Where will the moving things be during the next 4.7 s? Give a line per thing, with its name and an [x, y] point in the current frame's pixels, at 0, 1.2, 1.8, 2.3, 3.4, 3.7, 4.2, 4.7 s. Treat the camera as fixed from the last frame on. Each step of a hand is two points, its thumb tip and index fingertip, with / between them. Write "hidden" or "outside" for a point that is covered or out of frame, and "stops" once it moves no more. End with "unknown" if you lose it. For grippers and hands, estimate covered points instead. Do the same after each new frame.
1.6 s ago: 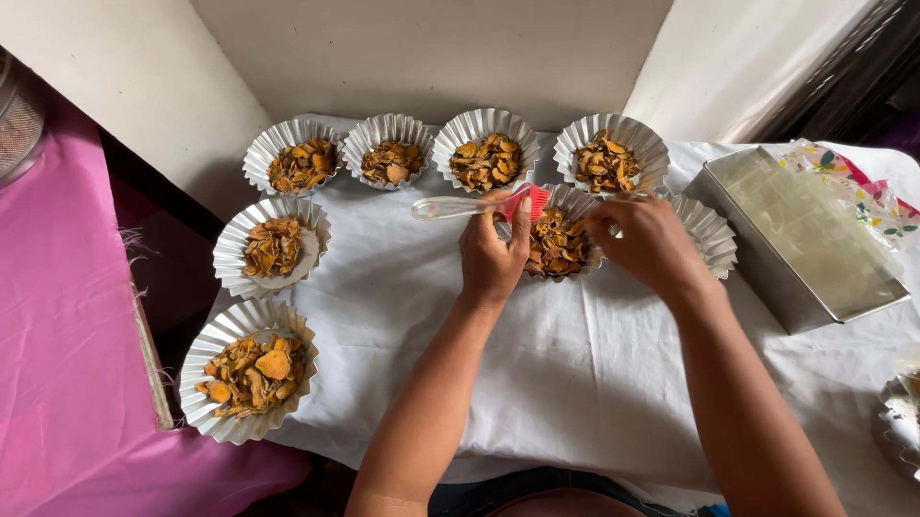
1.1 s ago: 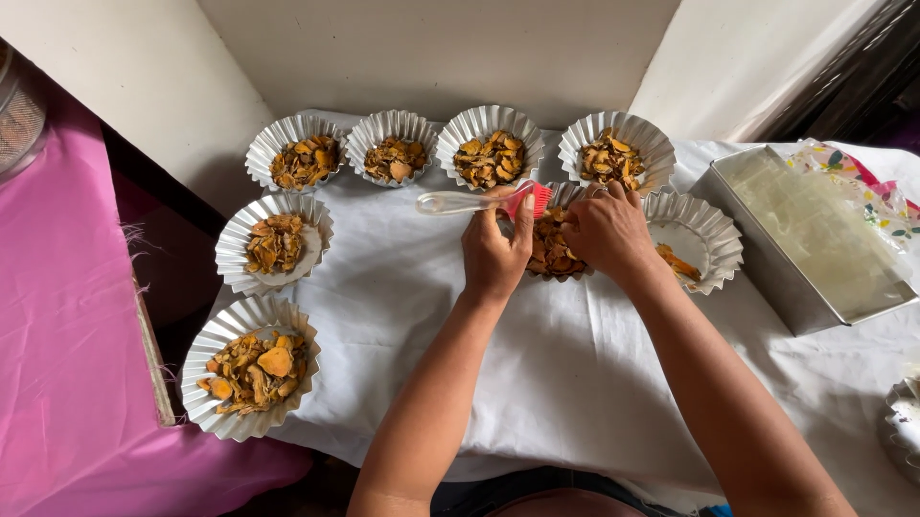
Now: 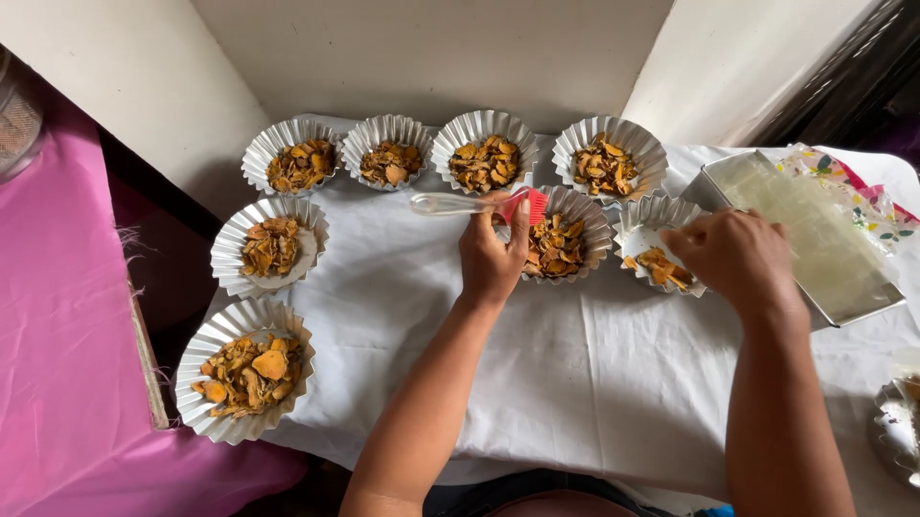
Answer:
right hand: [675, 233]/[695, 268] [594, 216]/[593, 217] [569, 236]/[565, 233] [567, 229]/[568, 225] [549, 242]/[551, 240] [565, 237]/[560, 230] [608, 221]/[610, 210] [611, 235]/[609, 219]

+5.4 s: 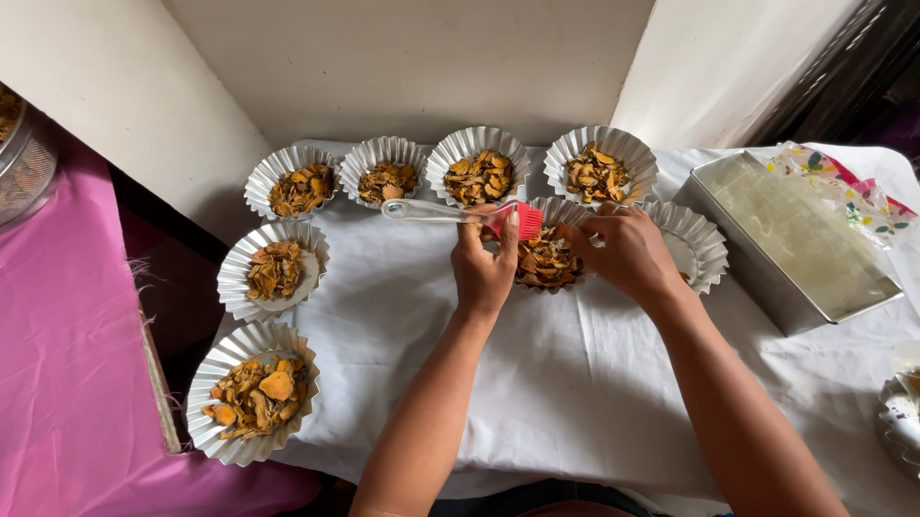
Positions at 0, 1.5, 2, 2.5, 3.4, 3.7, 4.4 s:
red silicone brush with clear handle: [463, 215] [451, 216] [454, 216] [483, 233] [468, 222] [503, 251] [474, 228]
left hand: [513, 218]/[493, 210] [497, 210]/[477, 205] [500, 211]/[481, 205] [527, 222]/[513, 216] [511, 212]/[495, 206] [550, 244]/[532, 236] [516, 218]/[499, 210]
right hand: [567, 235]/[580, 243] [544, 254]/[540, 252] [553, 250]/[548, 243] [588, 231]/[584, 215] [557, 240]/[558, 233] [569, 242]/[571, 243] [555, 239]/[558, 247]

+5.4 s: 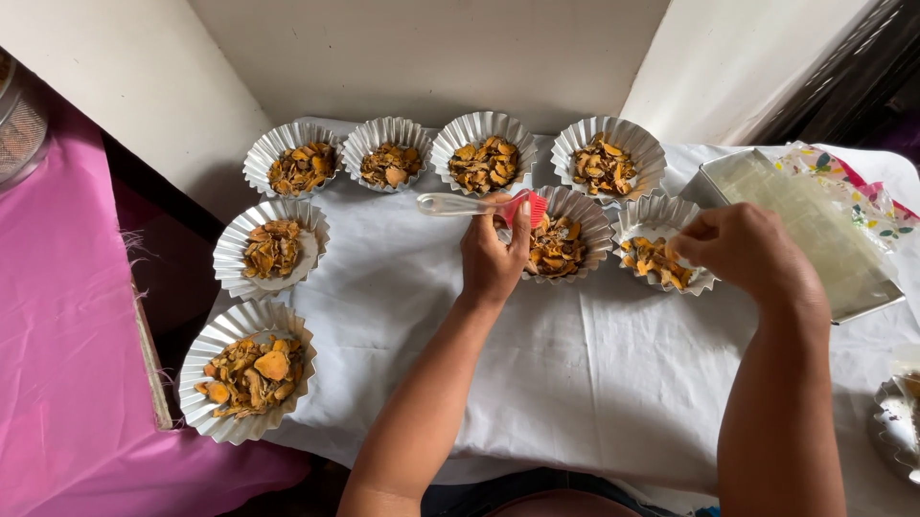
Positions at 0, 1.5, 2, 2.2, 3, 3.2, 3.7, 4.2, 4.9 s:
red silicone brush with clear handle: [483, 207] [475, 206] [467, 206] [468, 205] [484, 209] [478, 207] [475, 215] [480, 213] [464, 209]
left hand: [524, 210]/[510, 199] [520, 209]/[505, 201] [515, 202]/[496, 194] [516, 203]/[496, 196] [528, 212]/[514, 202] [524, 204]/[505, 194] [526, 210]/[507, 201] [526, 214]/[509, 203] [510, 201]/[491, 194]
right hand: [684, 243]/[697, 263] [668, 237]/[684, 256] [554, 254]/[559, 253] [558, 241]/[558, 237] [684, 224]/[704, 237] [591, 220]/[584, 214] [570, 225]/[571, 221] [649, 231]/[655, 234] [543, 227]/[550, 223]

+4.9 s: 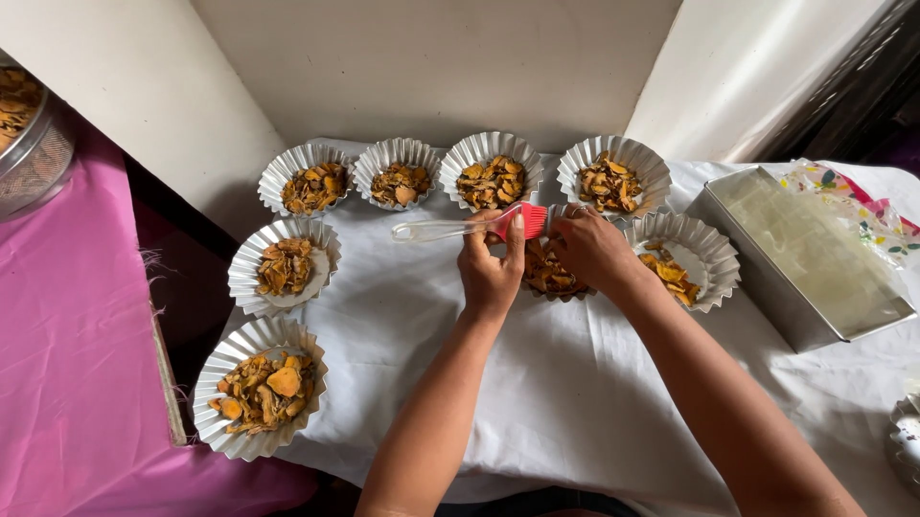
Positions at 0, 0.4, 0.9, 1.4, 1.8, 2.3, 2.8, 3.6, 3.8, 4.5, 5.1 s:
red silicone brush with clear handle: [471, 227] [482, 240] [483, 227] [479, 227] [482, 242] [482, 227] [484, 226] [504, 241] [490, 231] [499, 228] [481, 225]
left hand: [517, 218]/[498, 212] [540, 234]/[515, 226] [526, 228]/[513, 223] [525, 219]/[506, 214] [541, 234]/[519, 227] [526, 226]/[513, 219] [529, 222]/[512, 214] [555, 241]/[533, 230] [538, 230]/[521, 224] [541, 232]/[528, 222] [527, 217]/[509, 211]
right hand: [549, 243]/[556, 239] [572, 226]/[574, 227] [688, 248]/[708, 266] [584, 243]/[580, 245] [589, 243]/[585, 243] [668, 251]/[667, 259] [571, 266]/[584, 263] [586, 230]/[581, 237] [591, 228]/[587, 235] [681, 252]/[681, 268] [561, 240]/[571, 253]

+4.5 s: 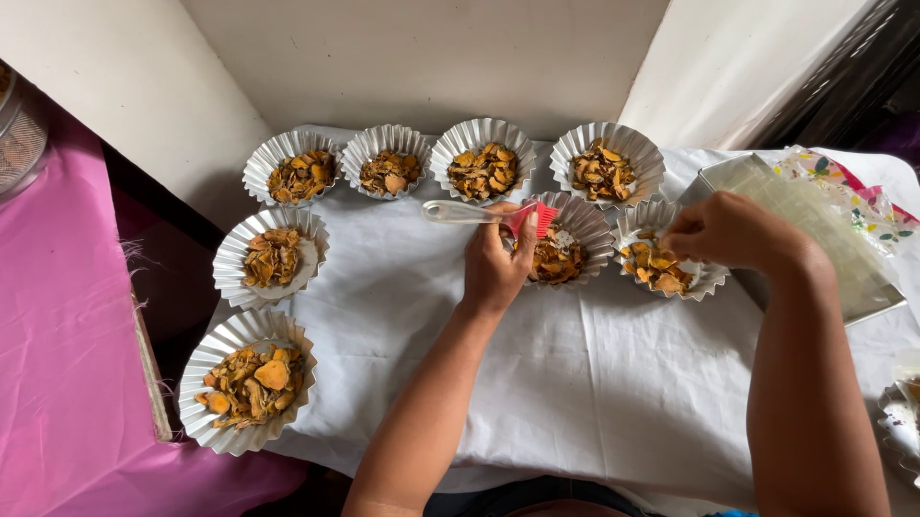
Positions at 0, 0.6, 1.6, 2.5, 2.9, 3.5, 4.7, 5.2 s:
red silicone brush with clear handle: [490, 217] [471, 214] [504, 226] [477, 218] [509, 233] [473, 214] [474, 226] [508, 242]
left hand: [533, 221]/[519, 211] [518, 206]/[500, 200] [549, 220]/[531, 213] [521, 211]/[505, 206] [550, 225]/[533, 219] [516, 213]/[503, 205] [528, 222]/[507, 216] [560, 238]/[543, 230]
right hand: [674, 240]/[674, 256] [553, 229]/[563, 243] [576, 230]/[570, 237] [550, 256]/[554, 255] [570, 226]/[566, 214] [683, 228]/[674, 222] [573, 238]/[573, 233] [569, 220]/[575, 222]

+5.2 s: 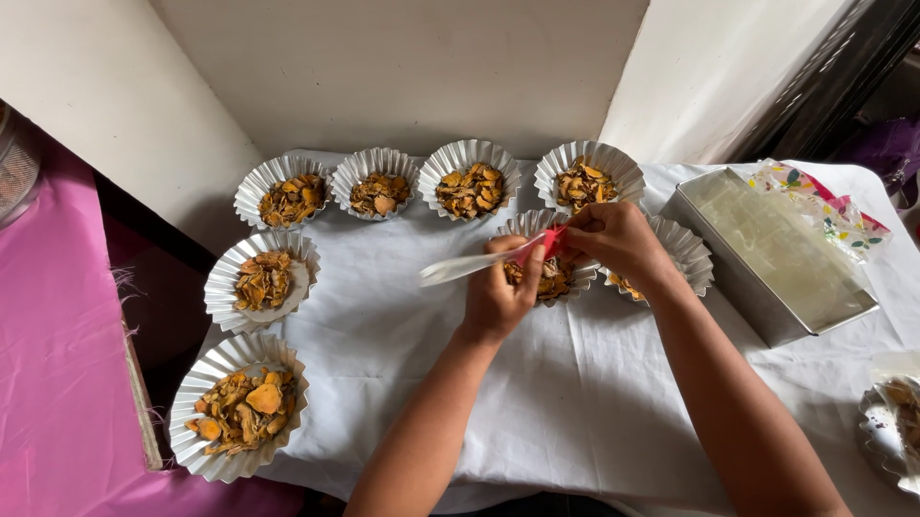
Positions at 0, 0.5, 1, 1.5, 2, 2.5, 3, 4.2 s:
red silicone brush with clear handle: [496, 257] [472, 239] [470, 235] [509, 257] [477, 251] [471, 248] [464, 247] [472, 242]
left hand: [547, 252]/[530, 245] [515, 240]/[501, 232] [513, 228]/[497, 222] [536, 252]/[525, 247] [515, 239]/[502, 235] [511, 230]/[496, 226] [511, 233]/[495, 228] [514, 238]/[499, 236]
right hand: [554, 235]/[561, 236] [628, 230]/[653, 247] [545, 269]/[547, 269] [560, 238]/[552, 230] [618, 238]/[615, 229] [535, 301]/[560, 285] [545, 256]/[546, 256] [544, 280]/[551, 276]

